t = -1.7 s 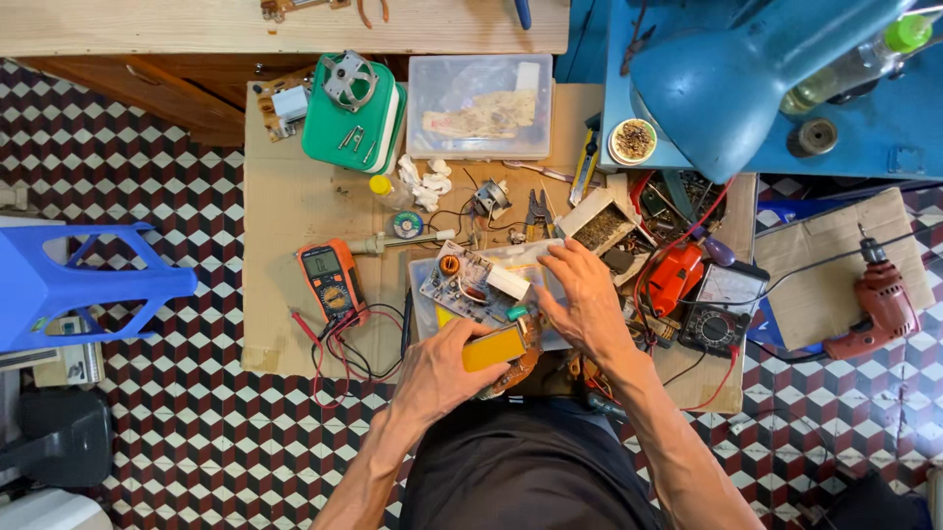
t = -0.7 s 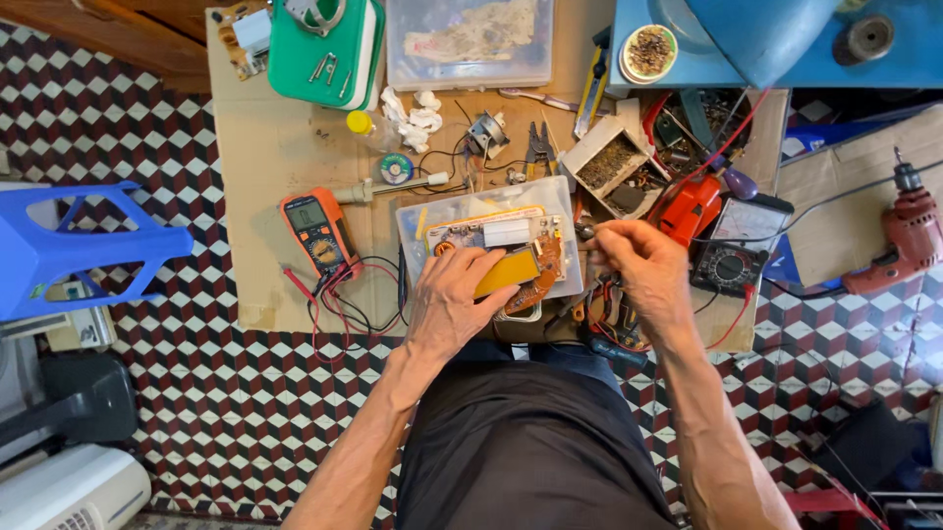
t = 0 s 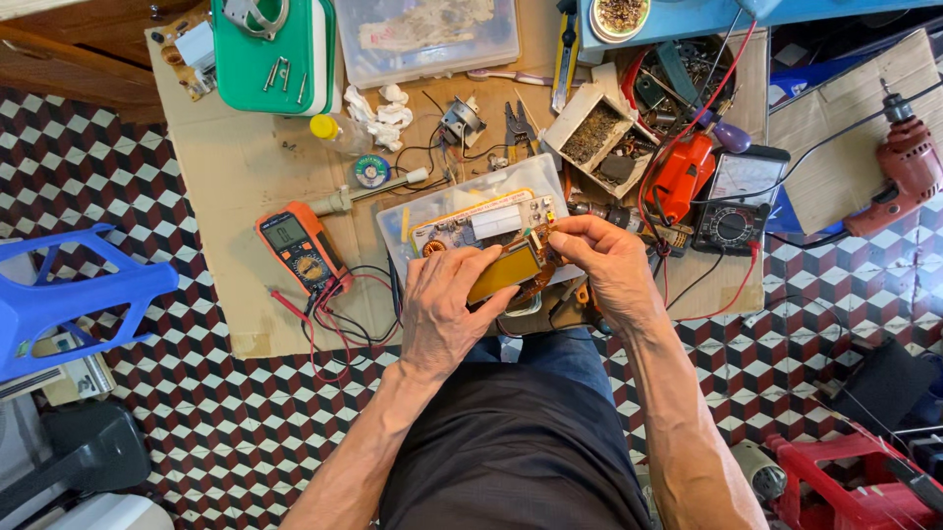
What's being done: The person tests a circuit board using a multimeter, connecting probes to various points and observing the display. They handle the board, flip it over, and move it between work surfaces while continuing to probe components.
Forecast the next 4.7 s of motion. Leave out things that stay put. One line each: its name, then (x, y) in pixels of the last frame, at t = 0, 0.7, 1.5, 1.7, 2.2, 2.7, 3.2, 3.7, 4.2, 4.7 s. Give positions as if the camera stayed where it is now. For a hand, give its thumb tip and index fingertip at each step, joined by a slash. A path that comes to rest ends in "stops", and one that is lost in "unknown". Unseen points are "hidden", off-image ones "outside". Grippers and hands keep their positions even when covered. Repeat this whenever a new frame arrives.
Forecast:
brown board with yellow LCD: (507, 274) (504, 275) (504, 275) (504, 276) (504, 272) (504, 267) (506, 261) (517, 247) stops
left hand: (510, 292)/(494, 247) (511, 293)/(492, 253) (511, 294)/(499, 250) (509, 295)/(497, 250) (511, 294)/(497, 251) (505, 288)/(487, 248) (504, 280)/(489, 234) (531, 147)/(535, 157) outside outside
right hand: (559, 239)/(552, 229) (553, 236)/(547, 232) (546, 232)/(541, 235) (546, 232)/(540, 236) (547, 233)/(540, 234) (551, 251)/(543, 240) (628, 213)/(611, 221) outside outside outside

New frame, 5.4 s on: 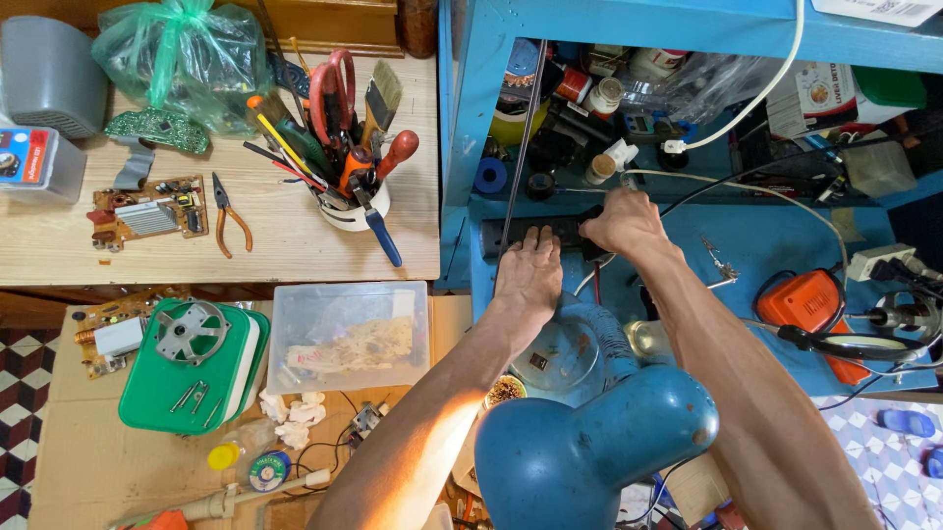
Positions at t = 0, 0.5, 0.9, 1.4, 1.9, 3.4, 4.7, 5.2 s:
black power plug: (601, 225) (597, 224) (594, 221) (608, 191) hidden hidden hidden hidden
left hand: (544, 278)/(552, 233) (547, 280)/(550, 230) (544, 285)/(549, 232) (545, 270)/(550, 239) (401, 366)/(416, 331) outside outside outside
right hand: (583, 230)/(610, 215) (589, 225)/(613, 214) (578, 221)/(611, 211) (595, 185)/(629, 172) (701, 263)/(697, 261) outside outside outside

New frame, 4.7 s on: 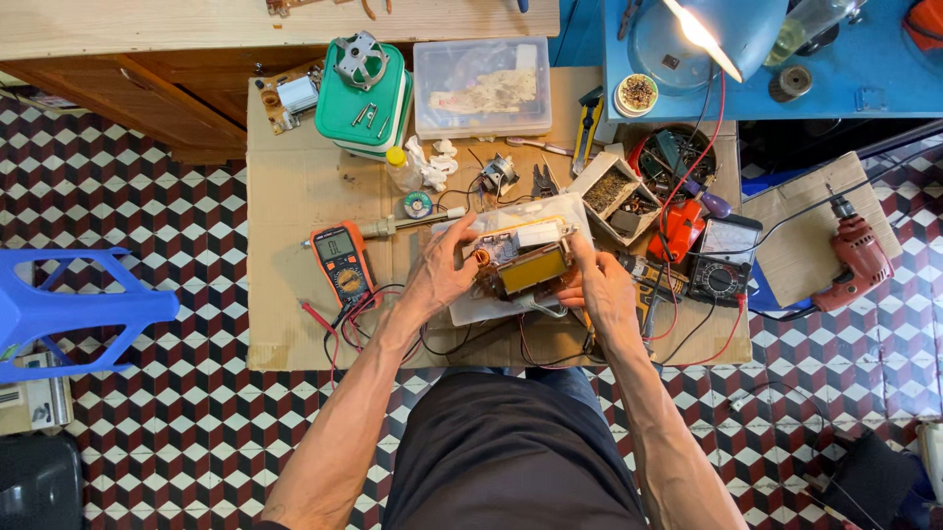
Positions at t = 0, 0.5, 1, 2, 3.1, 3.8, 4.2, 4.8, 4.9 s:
white circuit board with copper coil: (519, 244) (527, 238) (485, 263) (486, 272) (505, 283) stops
brown board with yellow LCD: (532, 271) (528, 275) (534, 237) (556, 229) (489, 198) hidden hidden hidden hidden
red multimeter probe: (317, 317) (317, 317) (317, 317) (317, 317) (317, 317) (317, 317) (317, 317) (284, 335) (319, 347)
black multimeter probe: (422, 298) (422, 298) (422, 298) (422, 298) (422, 298) (375, 327) (473, 372) (455, 422) (434, 422)
left hand: (476, 259)/(472, 215) (503, 241)/(501, 232) (457, 274)/(451, 271) (479, 297)/(468, 293) (391, 317)/(388, 317) (383, 349)/(383, 353) (370, 412)/(371, 399) (292, 335)/(284, 334) (314, 352)/(314, 343)
right hand: (579, 239)/(575, 264) (564, 255)/(571, 257) (550, 201)/(553, 207) (583, 257)/(578, 251) (588, 290)/(612, 259) (480, 381)/(478, 372) (441, 377)/(434, 380) (449, 420)/(449, 403) (431, 416)/(431, 397)

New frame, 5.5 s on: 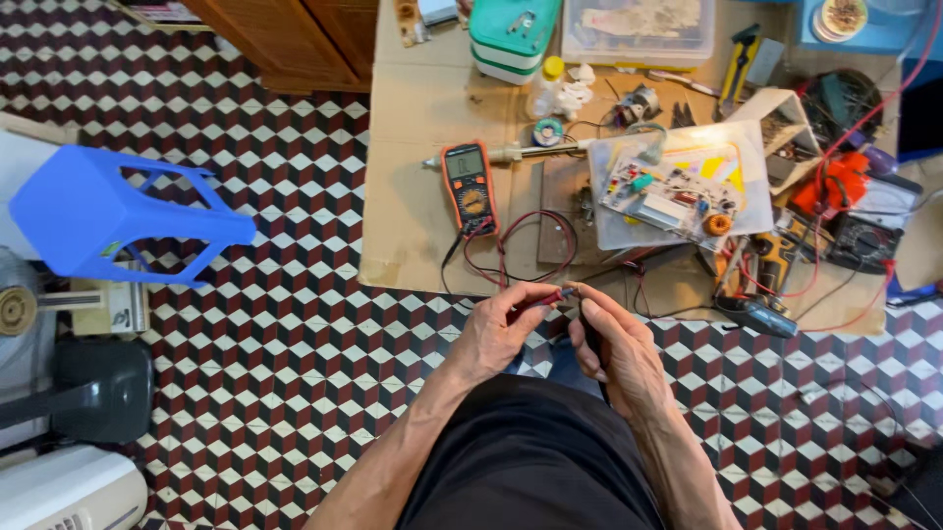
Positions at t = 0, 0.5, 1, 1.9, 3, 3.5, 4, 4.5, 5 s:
red multimeter probe: (539, 302) (554, 301) (577, 310) (571, 300) (570, 305) (568, 314) (572, 324) stops
black multimeter probe: (589, 331) (598, 326) (623, 325) (620, 306) (618, 306) (619, 316) (619, 329) stops
left hand: (540, 310)/(549, 287) (556, 311)/(566, 289) (493, 223)/(498, 225) (481, 202)/(477, 216) (501, 223)/(484, 215) (501, 223)/(489, 228) (503, 231)/(484, 228) (503, 229)/(484, 223) (490, 222)/(489, 218)
right hand: (593, 304)/(571, 285) (602, 300)/(581, 284) (626, 295)/(608, 277) (616, 273)/(596, 262) (613, 272)/(597, 263) (614, 284)/(596, 273) (615, 300)/(597, 288) (615, 303)/(597, 291) (623, 304)/(603, 291)

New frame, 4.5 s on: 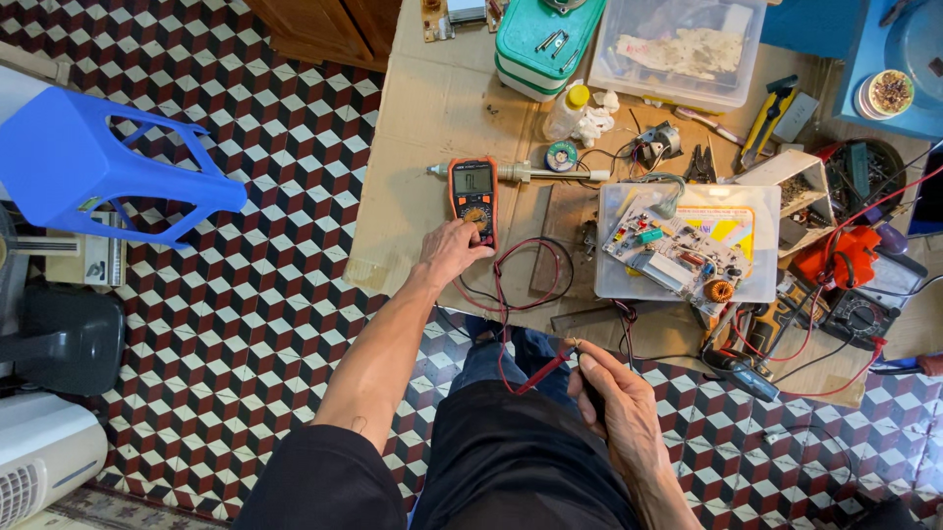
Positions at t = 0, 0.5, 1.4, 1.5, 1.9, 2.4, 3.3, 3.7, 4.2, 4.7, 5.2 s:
red multimeter probe: (545, 370) (550, 371) (647, 423) (644, 407) (419, 302) (432, 298) (490, 325) (506, 332) (549, 297) (633, 331) (605, 308)
black multimeter probe: (591, 389) (596, 387) (703, 438) (709, 434) (665, 349) (443, 279) (541, 336) (554, 350) (677, 421) (719, 426) (882, 404)
left hand: (490, 252)/(472, 244) (478, 244)/(477, 239) (645, 449)/(658, 429) (654, 421)/(664, 406) (438, 300)/(437, 302) (446, 304)/(436, 312) (504, 326)/(507, 316) (516, 338)/(523, 321) (547, 314)/(551, 276) (631, 322)/(625, 295) (622, 316)/(624, 294)
right hand: (591, 359)/(575, 341) (599, 361)/(581, 341) (725, 427)/(698, 395) (722, 418)/(701, 388) (659, 362)/(665, 340) (539, 382)/(540, 368) (543, 313)/(526, 289) (555, 324)/(535, 305) (687, 399)/(677, 367) (739, 426)/(721, 392) (873, 413)/(873, 372)

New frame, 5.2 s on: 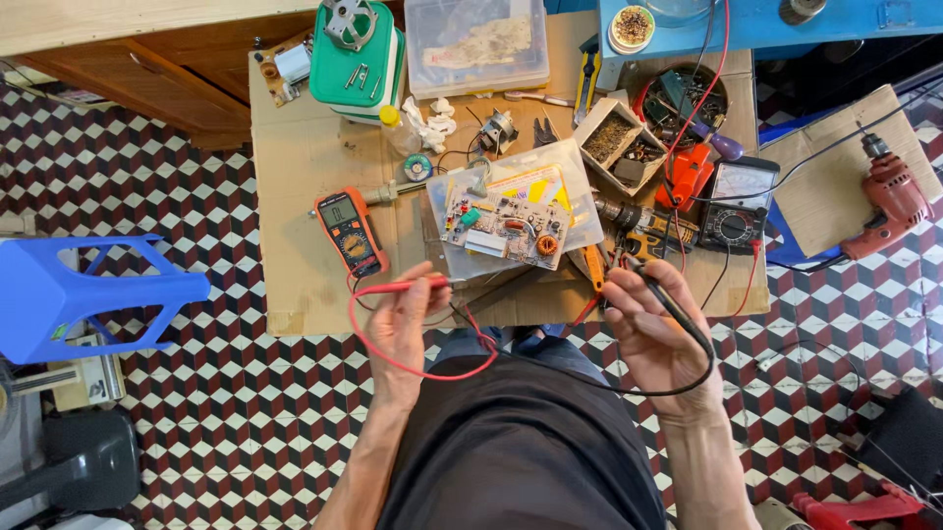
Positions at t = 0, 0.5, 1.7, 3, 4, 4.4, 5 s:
red multimeter probe: (408, 286) (475, 273) (485, 262) stops
black multimeter probe: (662, 297) (572, 292) (550, 258) (538, 251) (530, 249) (534, 252) (579, 264)
left hand: (421, 287)/(430, 268) (494, 273)/(493, 255) (492, 267)/(496, 253) stops
right hand: (654, 308)/(650, 270) (564, 278)/(562, 261) (531, 244)/(540, 233) (519, 246)/(529, 231) (520, 243)/(527, 232) (517, 246)/(523, 236) (557, 244)/(565, 238)

